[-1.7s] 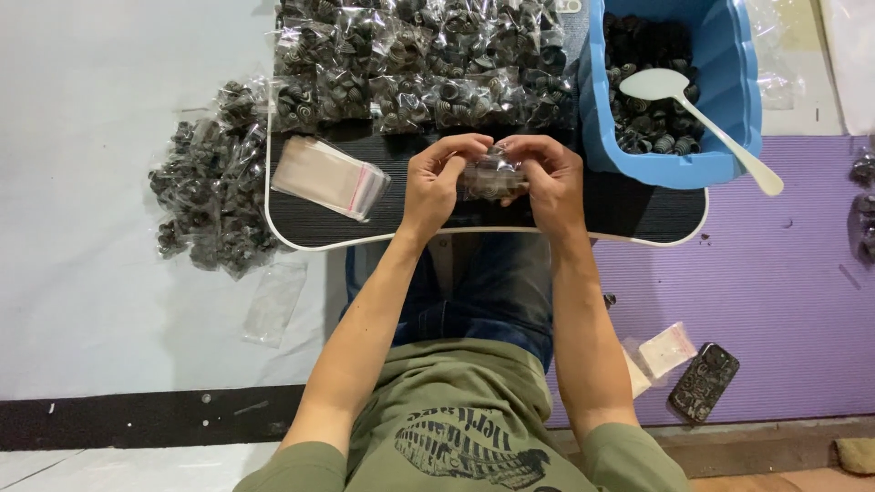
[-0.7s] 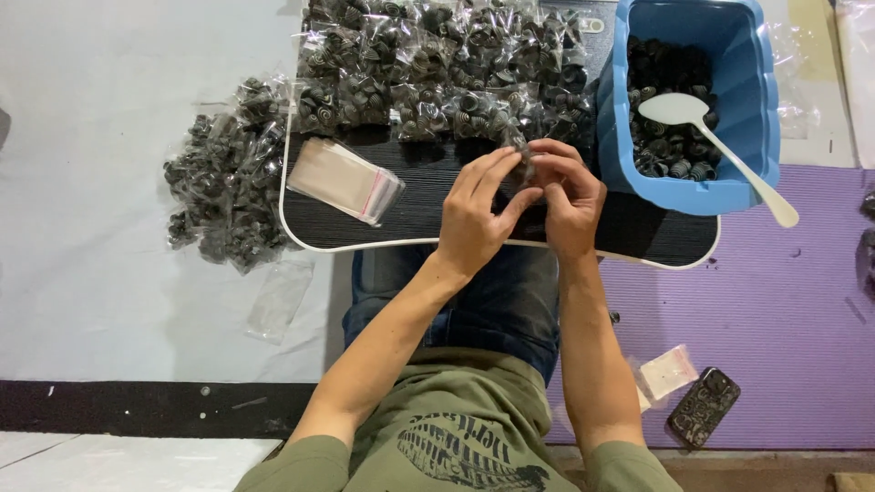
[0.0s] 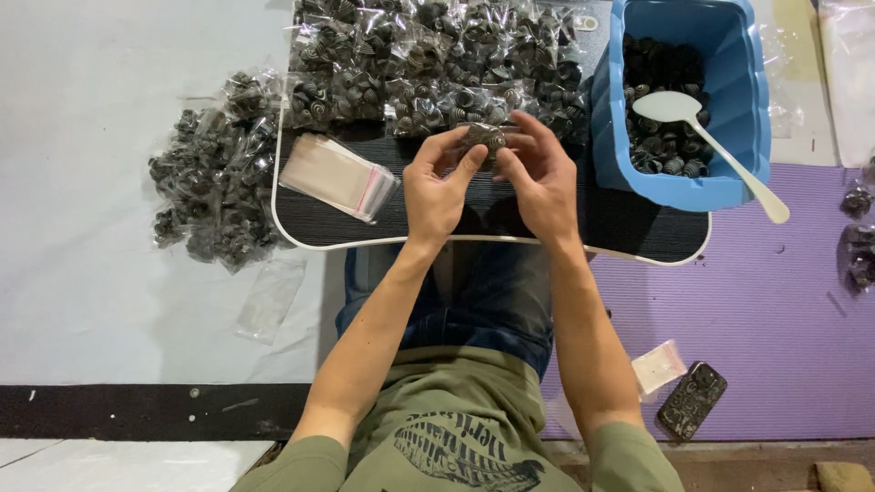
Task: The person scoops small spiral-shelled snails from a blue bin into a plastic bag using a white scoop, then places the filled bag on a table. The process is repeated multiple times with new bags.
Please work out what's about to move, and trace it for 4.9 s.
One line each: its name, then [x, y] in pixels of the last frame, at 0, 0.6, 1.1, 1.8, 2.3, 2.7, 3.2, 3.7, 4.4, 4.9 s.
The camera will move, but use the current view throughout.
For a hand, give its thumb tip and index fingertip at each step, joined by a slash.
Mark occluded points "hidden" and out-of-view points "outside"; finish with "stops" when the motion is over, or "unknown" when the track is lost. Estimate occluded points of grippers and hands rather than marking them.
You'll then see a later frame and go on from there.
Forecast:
clear plastic bag of snails: [484, 144] [486, 63] [484, 67] hidden hidden hidden hidden hidden hidden hidden
clear plastic bag: hidden hidden [341, 176] [360, 186] [460, 209] [507, 227] [552, 208] [554, 196] [557, 191] [572, 173]
white plastic scoop: [685, 111] [685, 111] [685, 111] [685, 111] [685, 111] [685, 111] [688, 120] [694, 53] [660, 99] [659, 125]
left hand: [485, 149]/[468, 127] [400, 172]/[384, 149] [353, 193]/[344, 183] [384, 190]/[377, 188] [488, 217]/[469, 176] [518, 243]/[523, 199] [557, 209]/[555, 167] [563, 189]/[560, 144] [571, 179]/[567, 129] [593, 161]/[588, 108]
right hand: [501, 152]/[512, 118] [493, 54]/[494, 47] [498, 71]/[506, 53] [460, 214]/[455, 200] [488, 216]/[481, 211] [535, 219]/[523, 224] [685, 142]/[703, 120] [734, 77]/[729, 68] [686, 98]/[704, 107] [685, 117]/[686, 125]

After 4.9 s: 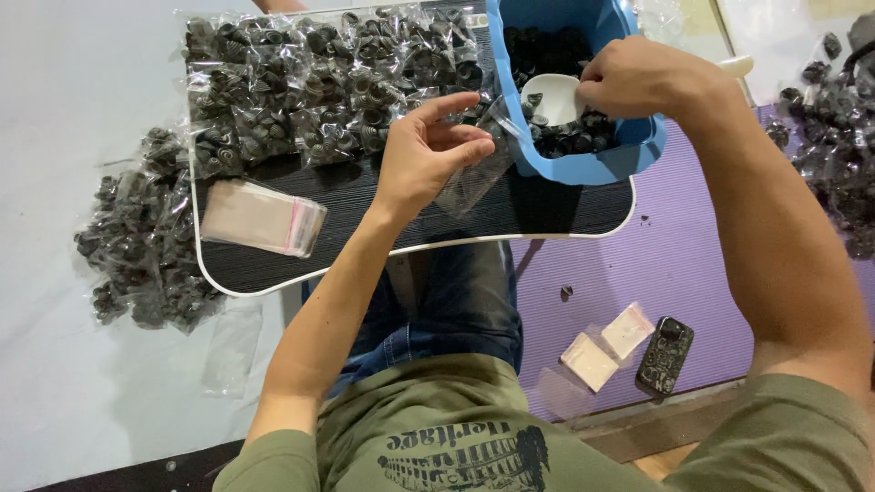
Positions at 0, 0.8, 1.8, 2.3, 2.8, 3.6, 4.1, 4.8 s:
clear plastic bag: [479, 161] [526, 141] [546, 129] [548, 122] [553, 112] [564, 75] [528, 72] [488, 56]
white plastic scoop: [563, 98] [609, 82] [601, 66] [604, 45] [609, 22] [633, 0] outside [582, 74]
left hand: [493, 146]/[479, 97] [547, 124]/[530, 66] [553, 120]/[542, 72] [551, 114]/[538, 57] [553, 106]/[545, 49] [541, 126]/[545, 71] [499, 115]/[509, 93] [470, 71]/[469, 49]
right hand: [579, 87]/[586, 93] [629, 77]/[641, 98] [637, 61]/[659, 91] [633, 47]/[644, 64] [647, 29]/[644, 50] [600, 24]/[665, 69] outside/[602, 48] [611, 80]/[612, 81]

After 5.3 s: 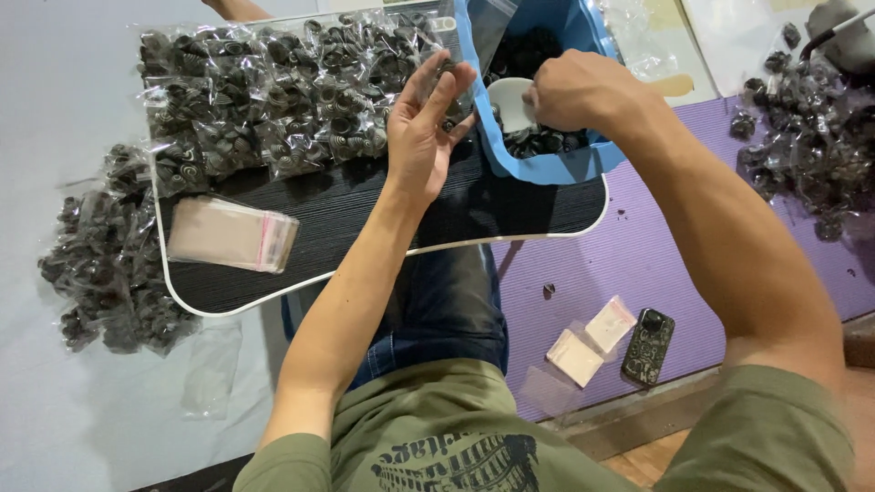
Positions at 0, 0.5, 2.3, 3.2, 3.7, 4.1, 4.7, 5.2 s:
clear plastic bag: [470, 55] [471, 59] [502, 117] [437, 138] [428, 154] [429, 149] [455, 128] [477, 124]
white plastic scoop: [520, 102] [531, 118] hidden hidden [518, 95] [520, 114] [561, 83] [599, 73]
left hand: [452, 84]/[447, 57] [451, 87]/[447, 59] [482, 114]/[497, 99] [411, 118]/[421, 117] [409, 150]/[421, 141] [406, 142]/[409, 132] [419, 134]/[433, 112] [443, 128]/[446, 102]
right hand: [527, 94]/[554, 106] [537, 113]/[569, 134] unknown

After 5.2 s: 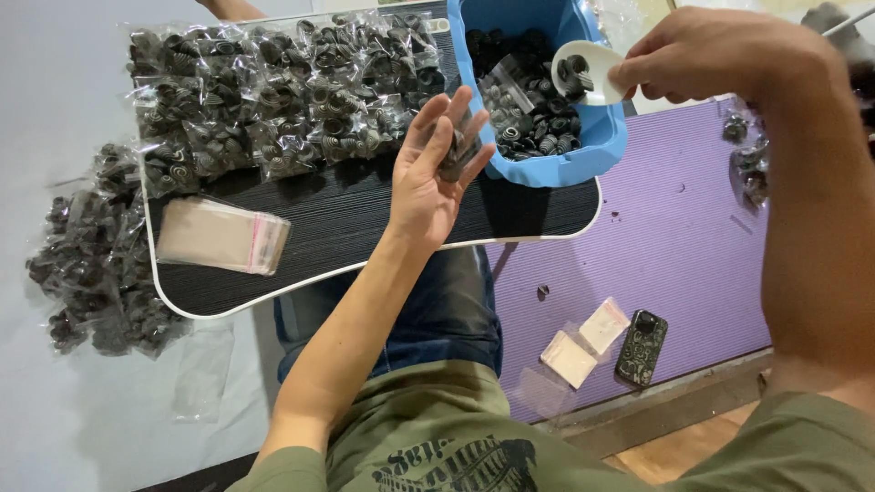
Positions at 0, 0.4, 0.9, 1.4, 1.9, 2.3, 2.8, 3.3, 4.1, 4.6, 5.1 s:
clear plastic bag: [479, 123] [496, 112] [499, 115] [495, 116] [492, 118] [486, 128] [423, 136] [380, 151] [390, 160] [386, 152] [387, 164]
white plastic scoop: [599, 74] [582, 63] [563, 60] [559, 66] [557, 63] [544, 68] [554, 56] [527, 77] stops
left hand: [445, 127]/[448, 101] [466, 121]/[468, 95] [473, 112]/[474, 88] [471, 113]/[470, 86] [468, 114]/[468, 89] [462, 112]/[470, 91] [402, 121]/[428, 96] [367, 141]/[380, 121] [390, 162]/[387, 153] [372, 153]/[374, 143] [369, 152]/[375, 143]
right hand: [611, 82]/[626, 105] [598, 70]/[619, 83] [583, 55]/[632, 96] [580, 74]/[596, 104] [574, 77]/[589, 103] [564, 56]/[588, 92] [570, 65]/[576, 79] [454, 175]/[457, 158] [398, 154]/[404, 145] [406, 140]/[403, 137] [396, 151]/[392, 145]

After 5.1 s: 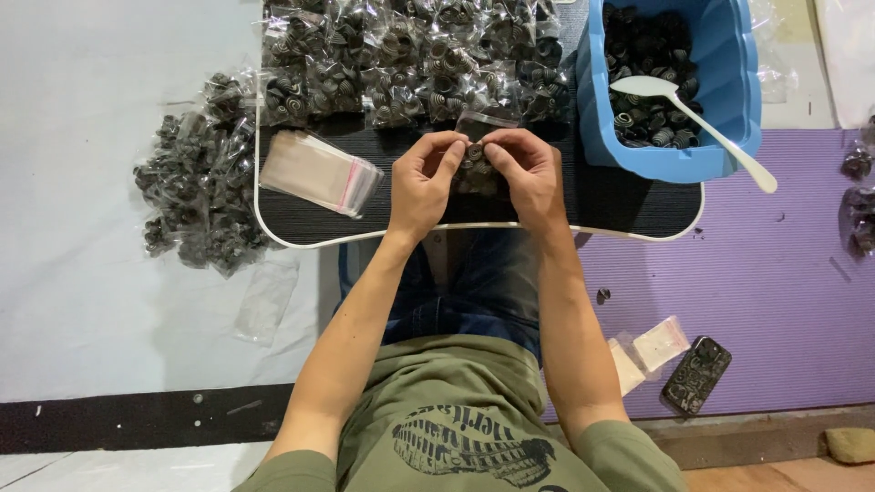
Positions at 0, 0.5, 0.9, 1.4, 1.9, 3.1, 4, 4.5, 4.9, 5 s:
clear plastic bag: [477, 157] [475, 169] [476, 168] [476, 160] [486, 162] [531, 50] [531, 51] hidden hidden hidden
clear plastic bag: hidden hidden hidden hidden hidden hidden [326, 173] [380, 183] [475, 205] [482, 210]
left hand: [459, 142]/[467, 133] [453, 149]/[466, 138] [445, 151]/[461, 149] [467, 152]/[459, 146] [486, 179]/[479, 142] [336, 171]/[326, 157] [332, 176]/[323, 174] [395, 189]/[391, 189] [506, 201]/[483, 151] [514, 204]/[509, 149]
right hand: [486, 145]/[483, 137] [494, 153]/[481, 142] [498, 154]/[488, 159] [483, 159]/[486, 133] [478, 171]/[490, 149] [513, 41]/[533, 27] [484, 185]/[485, 178] [471, 219]/[463, 190] [508, 202]/[500, 192] [509, 208]/[506, 200]

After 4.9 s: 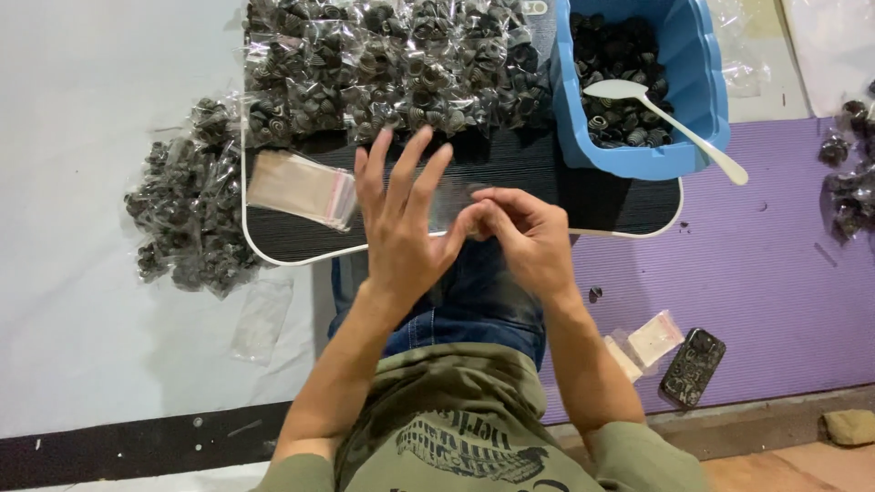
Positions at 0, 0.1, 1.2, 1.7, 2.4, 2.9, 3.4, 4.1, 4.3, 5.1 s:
clear plastic bag: [451, 208] [459, 211] [529, 152] [548, 134] [565, 130] [568, 129] [570, 131] [584, 110] [594, 106] [590, 128]
white plastic scoop: [632, 92] [632, 92] [626, 92] [640, 13] [635, 80] [619, 88] [613, 109] [686, 81] [677, 80] [657, 65]
left hand: [481, 201]/[454, 153] [488, 204]/[478, 151] [546, 155]/[532, 111] [558, 144]/[538, 73] [573, 140]/[550, 62] [577, 138]/[554, 58] [579, 137]/[554, 58] [592, 116]/[557, 31] [604, 120]/[567, 32] [613, 114]/[577, 36]
right hand: [485, 203]/[476, 194] [485, 208]/[482, 201] [639, 119]/[661, 126] [668, 43]/[673, 33] [672, 78]/[685, 80] [646, 85]/[642, 89] [640, 110]/[640, 114] [724, 90]/[716, 114] [714, 84]/[705, 111] [699, 77]/[697, 91]

